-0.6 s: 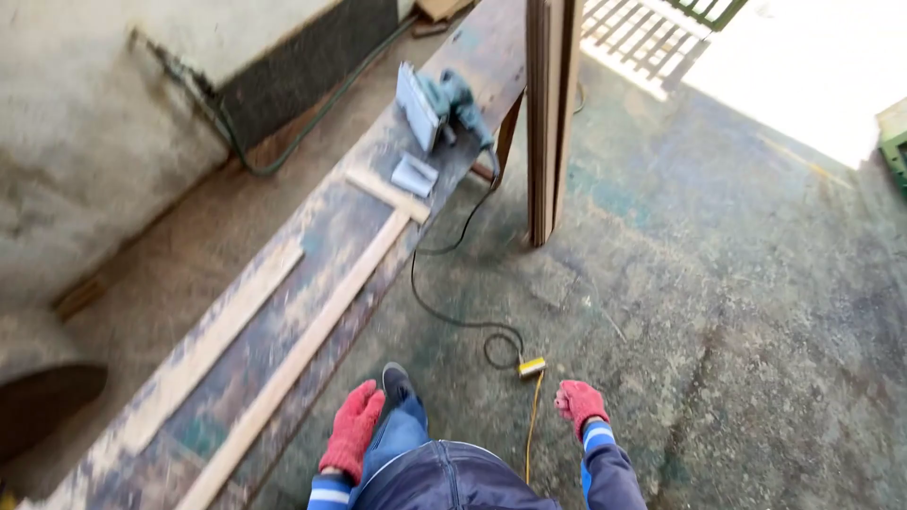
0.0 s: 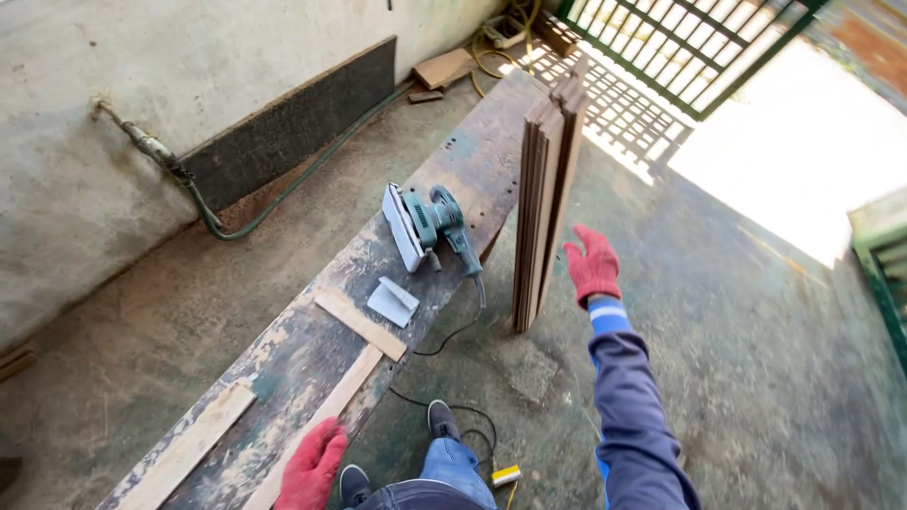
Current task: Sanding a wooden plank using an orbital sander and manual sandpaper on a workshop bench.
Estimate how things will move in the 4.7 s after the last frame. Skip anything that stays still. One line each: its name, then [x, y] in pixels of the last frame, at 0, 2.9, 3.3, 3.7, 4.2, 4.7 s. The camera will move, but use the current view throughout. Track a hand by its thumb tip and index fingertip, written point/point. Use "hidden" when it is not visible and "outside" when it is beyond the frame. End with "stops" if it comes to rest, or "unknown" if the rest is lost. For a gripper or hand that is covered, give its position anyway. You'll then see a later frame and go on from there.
long pale wooden plank: hidden [235, 488] [288, 412] outside outside outside
left hand: [342, 445]/[336, 426] outside outside [150, 504]/[126, 507] [174, 493]/[138, 501] [177, 484]/[140, 491]

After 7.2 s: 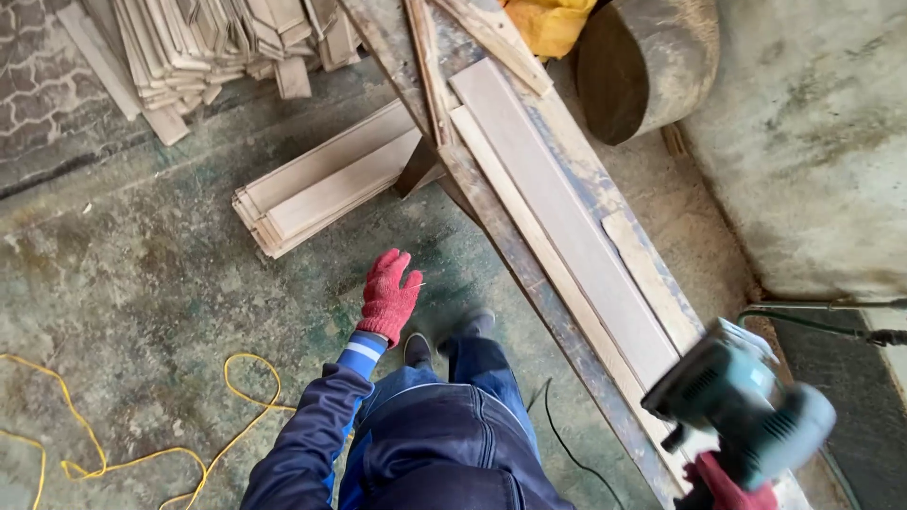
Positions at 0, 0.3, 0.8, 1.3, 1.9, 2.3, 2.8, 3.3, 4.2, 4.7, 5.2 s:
teal orbital sander: hidden [630, 265] [601, 191] [576, 117] outside [508, 36] [532, 66] outside [584, 98] [591, 120] [519, 5]
left hand: [418, 274]/[408, 256] [410, 231]/[396, 208] [509, 152]/[510, 123] [555, 111]/[559, 56] [538, 28]/[525, 22] [569, 71]/[559, 61] [580, 79]/[571, 74] outside [628, 119]/[612, 127] [633, 143]/[620, 146] [548, 38]/[533, 49]

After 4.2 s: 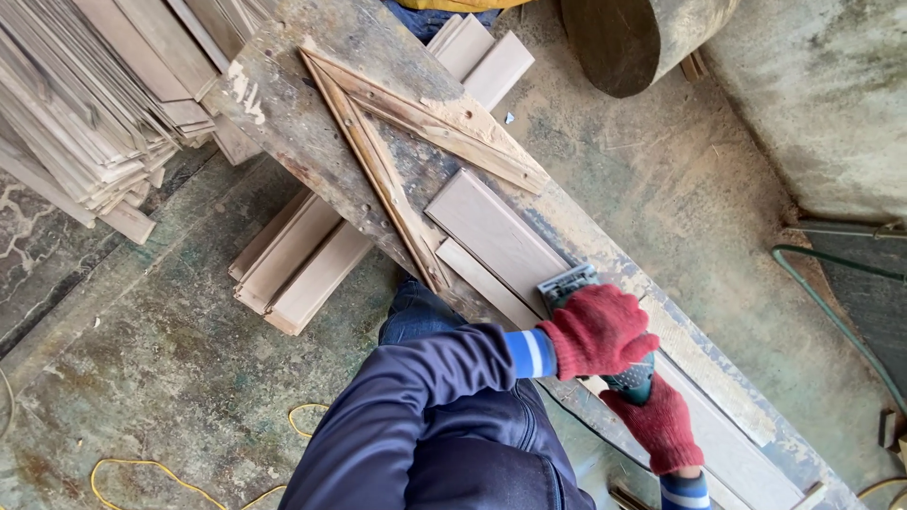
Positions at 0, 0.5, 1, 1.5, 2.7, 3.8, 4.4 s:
teal orbital sander: [598, 329] [609, 342] [521, 258] [454, 223] [656, 390] [486, 240] [496, 246]
left hand: [654, 339]/[632, 326] [659, 353]/[642, 333] [541, 225]/[520, 216] [459, 181]/[446, 176] [713, 407]/[692, 388] [495, 200]/[492, 191] [446, 176]/[446, 157]
right hand: [607, 402]/[628, 384] [616, 405]/[632, 390] [525, 303]/[552, 284] [471, 270]/[491, 243] [654, 448]/[670, 434] [492, 286]/[517, 265] [504, 304]/[531, 285]

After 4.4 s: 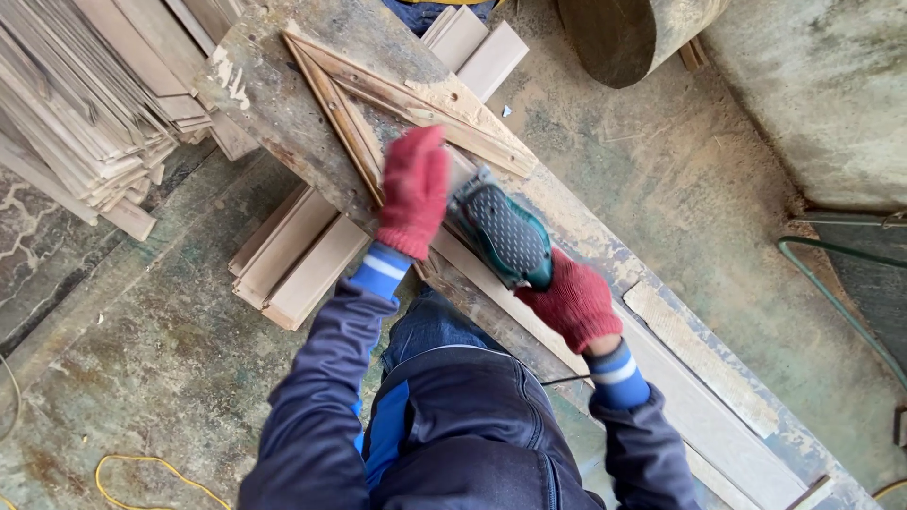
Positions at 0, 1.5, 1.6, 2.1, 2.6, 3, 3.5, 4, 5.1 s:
teal orbital sander: [502, 231] [480, 231] [460, 222] [493, 211] [624, 335] [716, 425] [739, 425] [657, 354] [785, 502]
left hand: [450, 160]/[450, 142] [408, 211]/[412, 189] [391, 199]/[384, 177] [297, 290]/[295, 294] [500, 276]/[478, 248] [586, 295]/[555, 254] [581, 295]/[554, 256] [520, 293]/[546, 261] [638, 321]/[632, 283]
right hand: [510, 288]/[538, 270] [494, 288]/[520, 266] [474, 281]/[499, 259] [497, 273]/[526, 251] [622, 387]/[645, 370] [713, 483]/[729, 473] [738, 482]/[749, 479] [668, 413]/[688, 396] outside

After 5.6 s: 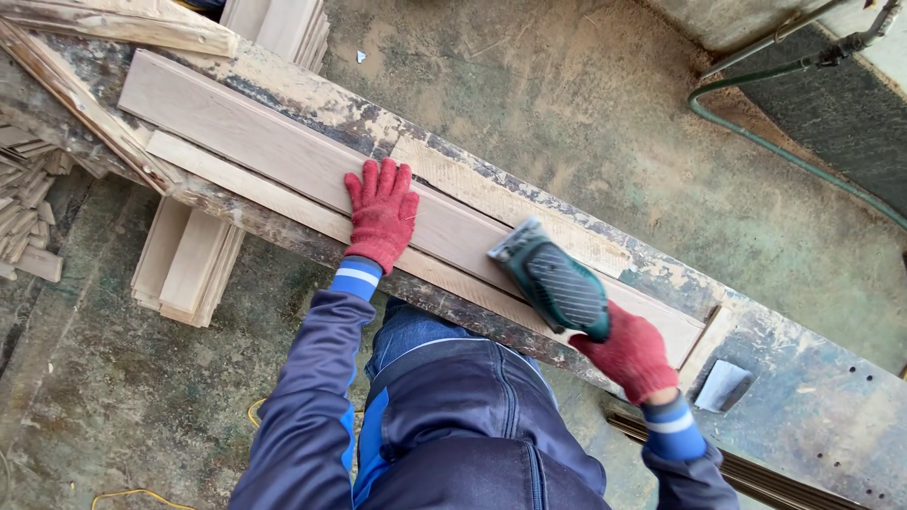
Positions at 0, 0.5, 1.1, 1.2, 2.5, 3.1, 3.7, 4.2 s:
teal orbital sander: [553, 280] [513, 287] [701, 332] [733, 345] [570, 265] [736, 316] [637, 280] [549, 284]
left hand: [414, 196]/[403, 169] [421, 202]/[407, 164] [414, 198]/[398, 159] [415, 198]/[398, 160] [415, 186]/[394, 146] stops
right hand: [568, 342]/[593, 326] [537, 342]/[557, 319] [690, 384]/[718, 389] [715, 393]/[742, 402] [578, 327]/[604, 309] [710, 361]/[735, 374] [651, 341]/[677, 333] [580, 335]/[598, 313]

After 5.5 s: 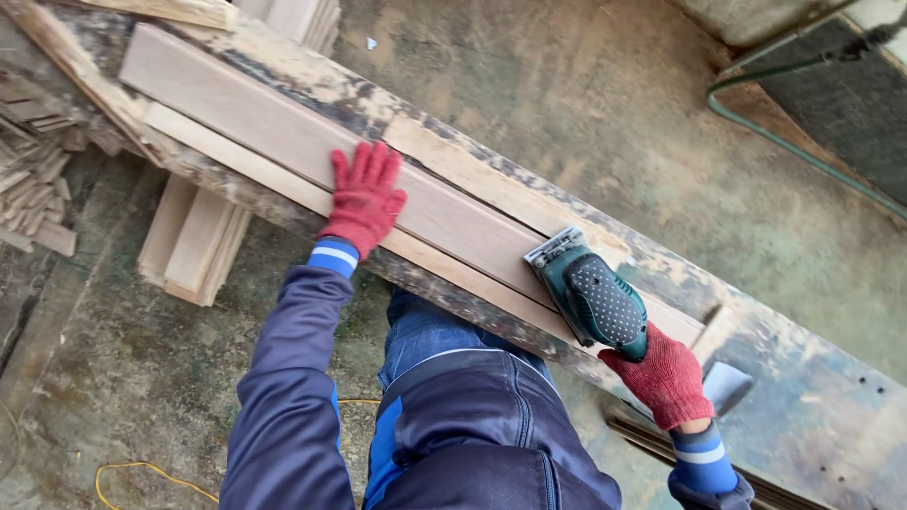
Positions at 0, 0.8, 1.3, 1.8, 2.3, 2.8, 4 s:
teal orbital sander: [590, 295] [352, 164] [459, 211] [581, 289] [541, 262] [391, 181] [629, 296]
left hand: [401, 193]/[393, 152] [273, 171]/[269, 139] [317, 234]/[317, 220] [590, 366]/[587, 355] [578, 333]/[576, 298] [452, 195]/[458, 201] [726, 363]/[663, 331]
right hand: [597, 347]/[630, 343] [364, 221]/[400, 206] [453, 263]/[491, 256] [587, 353]/[606, 340] [557, 316]/[586, 302] [437, 218]/[446, 209] [638, 363]/[658, 351]

